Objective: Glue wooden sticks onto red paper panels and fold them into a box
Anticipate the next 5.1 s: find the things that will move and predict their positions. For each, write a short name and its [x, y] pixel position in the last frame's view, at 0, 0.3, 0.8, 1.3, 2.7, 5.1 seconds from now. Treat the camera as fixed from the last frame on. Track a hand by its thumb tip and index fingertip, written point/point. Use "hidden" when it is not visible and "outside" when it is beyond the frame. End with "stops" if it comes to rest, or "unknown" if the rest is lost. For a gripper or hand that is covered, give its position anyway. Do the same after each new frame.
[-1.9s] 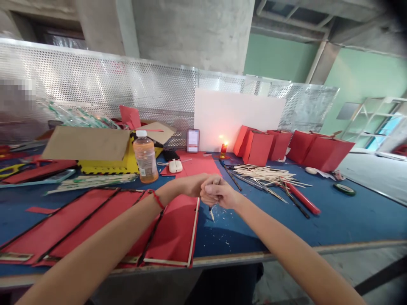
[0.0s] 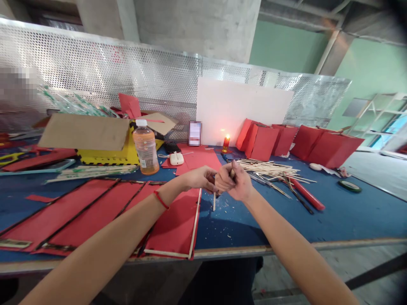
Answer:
wooden-handled carving knife: [226, 182] [216, 196] [218, 188] [214, 188] [210, 194] [218, 188]
right hand: [231, 162]/[233, 184] [217, 174]/[227, 188] [224, 157]/[226, 184] [216, 161]/[226, 183] [207, 169]/[222, 187] [208, 172]/[222, 191]

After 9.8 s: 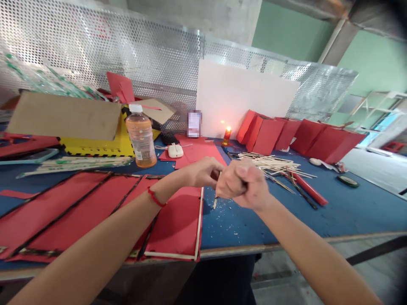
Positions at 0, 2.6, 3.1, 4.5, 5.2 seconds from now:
wooden-handled carving knife: [230, 190] [225, 194] [221, 190] [221, 189] [220, 195]
right hand: [227, 170]/[240, 190] [224, 169]/[239, 189] [218, 164]/[232, 183] [221, 149]/[232, 173] [222, 164]/[233, 184]

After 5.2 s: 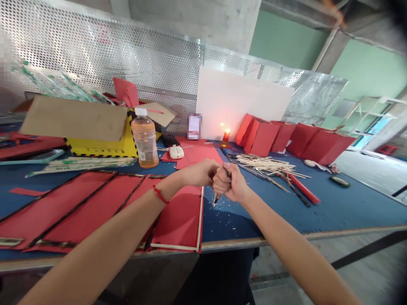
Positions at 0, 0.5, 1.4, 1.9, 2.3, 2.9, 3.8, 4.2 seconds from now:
short wooden stick: [215, 200] [215, 199] [215, 198] [214, 199] [214, 197] [214, 195] [219, 187] [218, 187]
left hand: [213, 181]/[216, 184] [215, 186]/[219, 186] [218, 185]/[220, 186] [212, 183]/[216, 186] [217, 187]/[219, 187] [218, 184]/[212, 184] [226, 186]/[226, 182] [221, 188]/[222, 182]
right hand: [222, 163]/[232, 181] [228, 160]/[236, 179] [221, 160]/[232, 176] [217, 163]/[228, 180] [224, 162]/[235, 179] [216, 162]/[224, 178] [232, 165]/[234, 182] [238, 168]/[237, 186]

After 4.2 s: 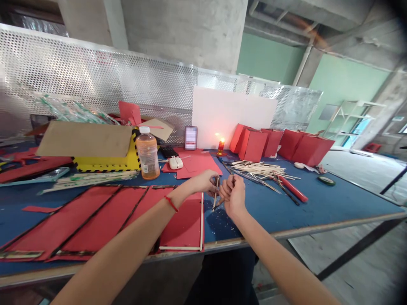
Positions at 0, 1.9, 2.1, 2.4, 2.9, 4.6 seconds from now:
short wooden stick: [216, 192] hidden hidden hidden [213, 202] hidden
wooden-handled carving knife: [223, 197] [212, 200] [213, 201] [212, 201] [214, 202] [220, 192]
right hand: [232, 175]/[233, 190] [205, 175]/[214, 186] [207, 172]/[215, 183] [206, 175]/[216, 188] [218, 174]/[221, 188] [224, 169]/[230, 184]

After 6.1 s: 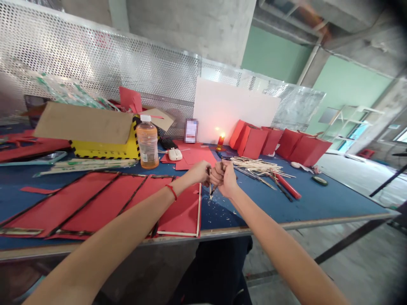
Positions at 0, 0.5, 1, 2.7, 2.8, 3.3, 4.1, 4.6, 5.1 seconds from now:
short wooden stick: hidden hidden [209, 178] [206, 171] [207, 175] stops
wooden-handled carving knife: [216, 185] [209, 189] [212, 186] [211, 186] [218, 176] [215, 183] [220, 191] [235, 178] [232, 177]
right hand: [219, 157]/[225, 173] [201, 169]/[211, 180] [214, 164]/[222, 178] [211, 157]/[218, 169] [218, 153]/[224, 165] [222, 151]/[227, 164] [222, 160]/[230, 173] [234, 158]/[241, 168] [234, 156]/[240, 166]

